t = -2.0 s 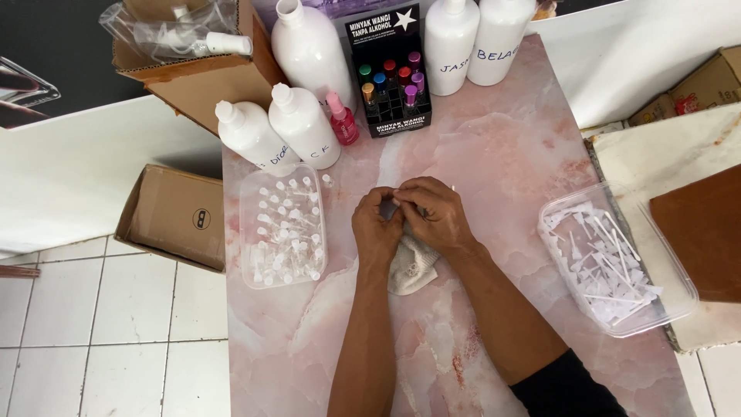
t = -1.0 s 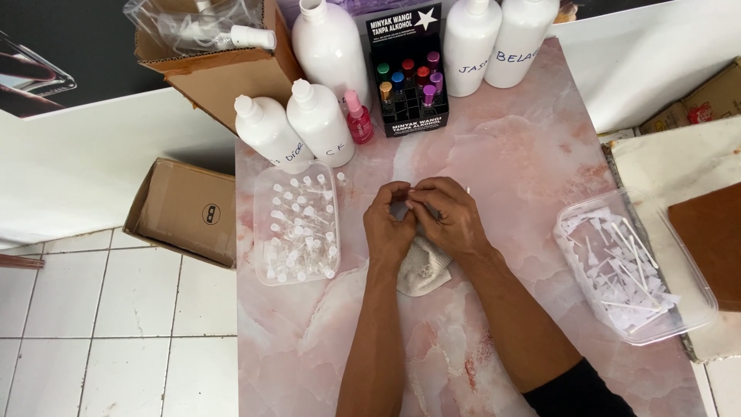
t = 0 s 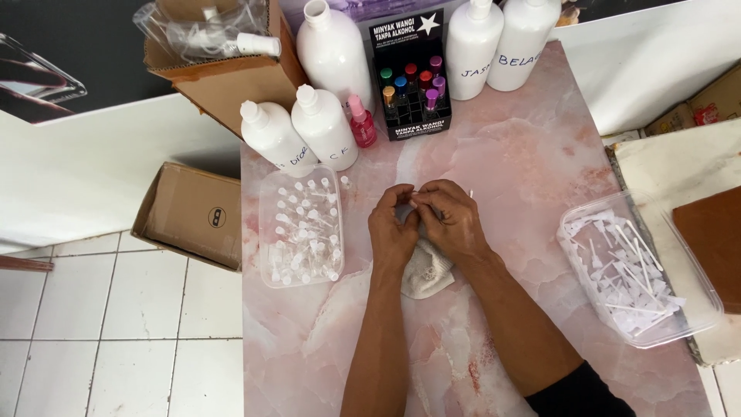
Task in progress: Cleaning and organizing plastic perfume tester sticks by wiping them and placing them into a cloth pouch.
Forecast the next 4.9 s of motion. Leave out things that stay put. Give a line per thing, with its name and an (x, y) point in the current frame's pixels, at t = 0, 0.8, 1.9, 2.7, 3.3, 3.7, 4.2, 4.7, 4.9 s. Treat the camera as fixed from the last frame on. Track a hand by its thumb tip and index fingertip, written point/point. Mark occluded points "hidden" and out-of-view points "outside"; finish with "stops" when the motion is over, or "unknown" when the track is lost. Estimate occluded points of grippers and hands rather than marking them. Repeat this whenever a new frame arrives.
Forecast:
small clear tester vial with white cap: (411, 202) (411, 208) (321, 232) hidden hidden hidden hidden hidden hidden
left hand: (419, 210)/(413, 189) (416, 220)/(415, 192) (315, 229)/(315, 214) (322, 221)/(319, 209) (469, 240)/(478, 236) outside outside outside outside
right hand: (416, 200)/(414, 200) (415, 204)/(413, 208) (331, 236)/(322, 231) (350, 252)/(341, 243) (527, 294)/(526, 291) outside outside outside outside

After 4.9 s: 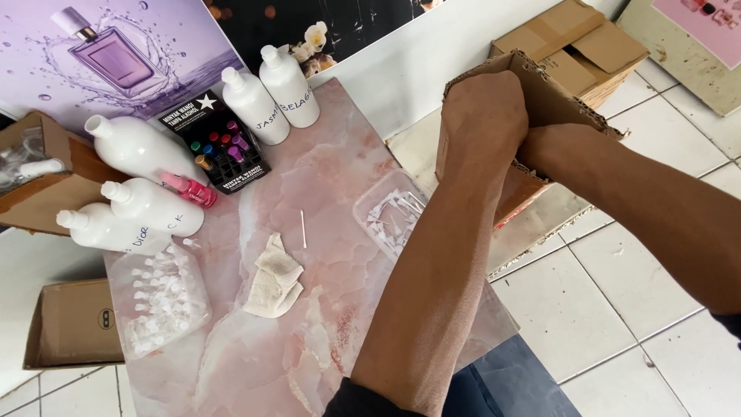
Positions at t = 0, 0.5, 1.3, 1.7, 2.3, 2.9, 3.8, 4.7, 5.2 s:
off-white wiping cloth: (274, 280) (274, 280) (274, 280) (274, 280) (279, 284) (269, 270) (266, 275) stops
small clear uncapped tester vial: hidden hidden (500, 144) (294, 248) (231, 257) (228, 268) (245, 256) (249, 249) (247, 256)
left hand: (503, 122)/(507, 126) (495, 109)/(506, 114) (445, 99)/(481, 83) (266, 245)/(260, 219) (232, 255)/(237, 244) (223, 271)/(232, 254) (249, 260)/(239, 251) (255, 257)/(242, 245) (249, 261)/(241, 252)
right hand: (544, 158)/(555, 148) (529, 152)/(542, 155) (474, 133)/(456, 103) (287, 246)/(272, 238) (285, 268)/(291, 255) (280, 239)/(278, 241) (256, 251)/(258, 249) (256, 247)/(247, 245) (254, 254)/(250, 242)

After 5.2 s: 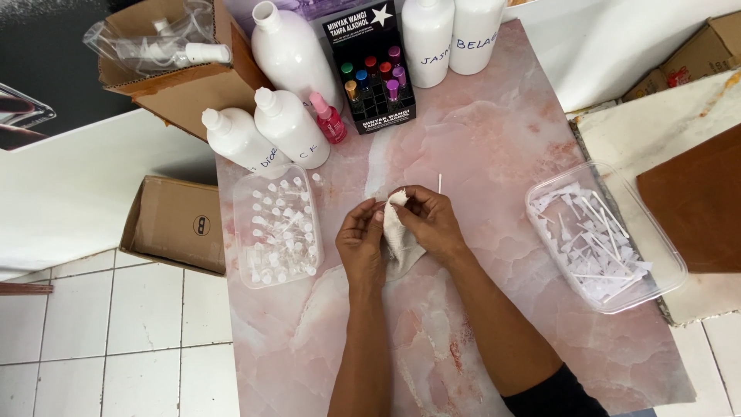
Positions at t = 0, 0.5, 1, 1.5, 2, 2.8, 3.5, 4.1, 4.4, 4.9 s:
off-white wiping cloth: (397, 234) (398, 230) (398, 234) (401, 241) (397, 245) (406, 237) (408, 244) (409, 277) (414, 275) (418, 285)
left hand: (382, 212)/(373, 199) (375, 207)/(368, 193) (383, 211)/(370, 189) (388, 218)/(385, 199) (383, 213)/(374, 198) (387, 216)/(390, 202) (391, 236)/(386, 221) (400, 264)/(397, 255) (403, 277)/(404, 266) (402, 280)/(402, 270)
right hand: (390, 206)/(389, 192) (401, 195)/(398, 186) (388, 203)/(384, 196) (386, 208)/(385, 201) (381, 223)/(382, 213) (397, 206)/(395, 205) (408, 216)/(403, 222) (406, 257)/(401, 249) (415, 256)/(412, 259) (415, 265)/(418, 267)

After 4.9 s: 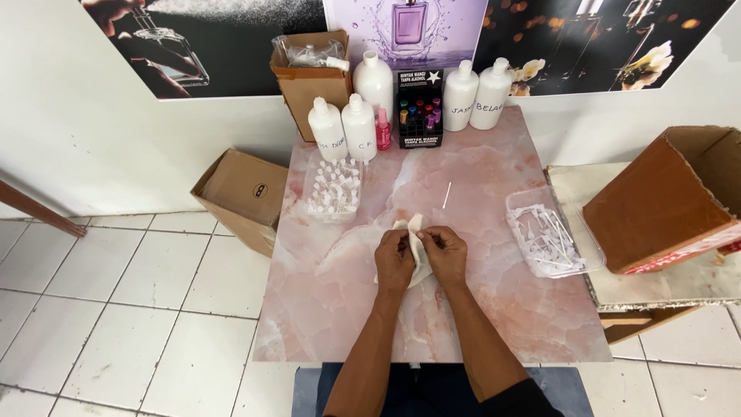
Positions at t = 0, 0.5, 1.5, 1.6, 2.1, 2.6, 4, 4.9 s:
off-white wiping cloth: (418, 249) (417, 250) (416, 240) (415, 240) (414, 240) (415, 238) (418, 242) (419, 233)
left hand: (408, 243)/(410, 233) (415, 241)/(419, 233) (418, 230)/(418, 222) (415, 230)/(417, 221) (416, 229)/(417, 222) (416, 227)/(419, 222) (418, 227)/(420, 221) (419, 223)/(416, 212)
right hand: (419, 233)/(422, 234) (418, 233)/(419, 228) (422, 225)/(420, 223) (421, 225)/(418, 223) (418, 223)/(417, 221) (419, 221)/(419, 221) (421, 222)/(422, 223) (418, 235)/(418, 215)

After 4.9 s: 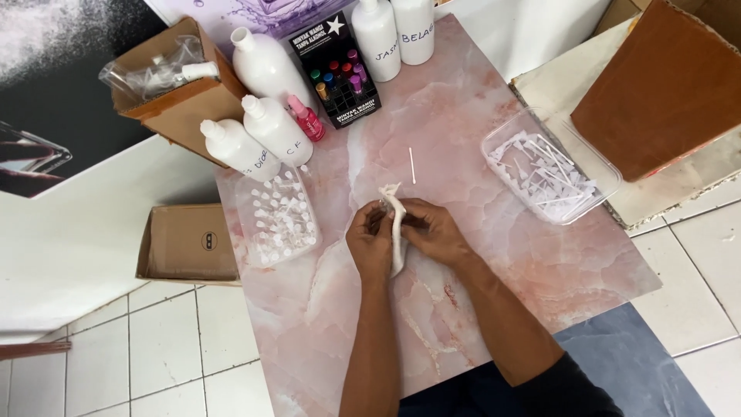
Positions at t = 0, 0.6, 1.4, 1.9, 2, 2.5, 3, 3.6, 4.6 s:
off-white wiping cloth: (397, 227) (401, 228) (400, 235) (400, 219) (401, 218) (392, 215) (396, 217) (390, 207) (394, 226)
small clear uncapped tester vial: (383, 207) (376, 210) (375, 209) (380, 208) (381, 208) (383, 215) hidden hidden (368, 211)
left hand: (393, 212)/(383, 201) (388, 211)/(378, 201) (391, 211)/(383, 198) (389, 208)/(378, 198) (388, 210)/(379, 198) (389, 214)/(386, 205) (393, 218)/(390, 206) (391, 218)/(387, 203) (378, 206)/(366, 192)
right hand: (397, 229)/(387, 207) (413, 195)/(402, 200) (392, 206)/(393, 208) (403, 197)/(401, 197) (405, 195)/(402, 194) (386, 211)/(388, 199) (389, 212)/(387, 202) (385, 212)/(385, 201) (395, 204)/(388, 206)

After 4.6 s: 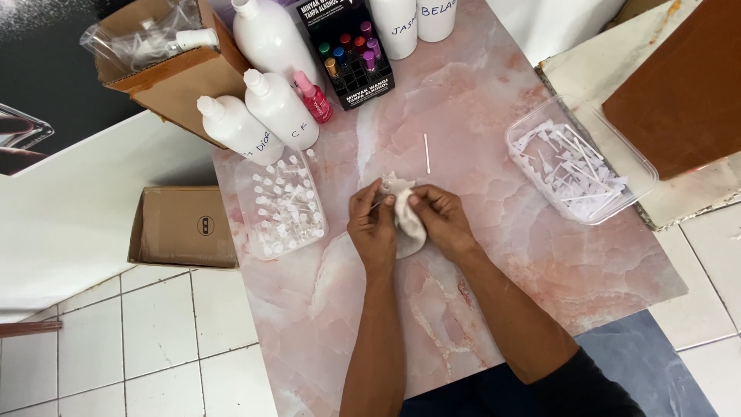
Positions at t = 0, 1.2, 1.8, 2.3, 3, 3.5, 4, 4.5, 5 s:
off-white wiping cloth: (406, 218) (399, 216) (397, 205) (405, 214) (409, 214) (407, 208) (412, 202) stops
small clear uncapped tester vial: (379, 202) hidden hidden hidden (397, 196) hidden hidden hidden (387, 193)
left hand: (390, 196)/(377, 180) (400, 205)/(399, 193) (397, 202)/(392, 191) (405, 201)/(402, 189) (402, 202)/(402, 184) (411, 205)/(404, 194) (414, 204)/(405, 195) (413, 205)/(401, 192) (391, 199)/(382, 179)
right hand: (407, 194)/(400, 196) (402, 202)/(401, 190) (401, 201)/(403, 190) (407, 198)/(406, 192) (407, 200)/(401, 197) (405, 199)/(405, 192) (411, 191)/(410, 191) (412, 188)/(407, 192) (431, 173)/(411, 180)

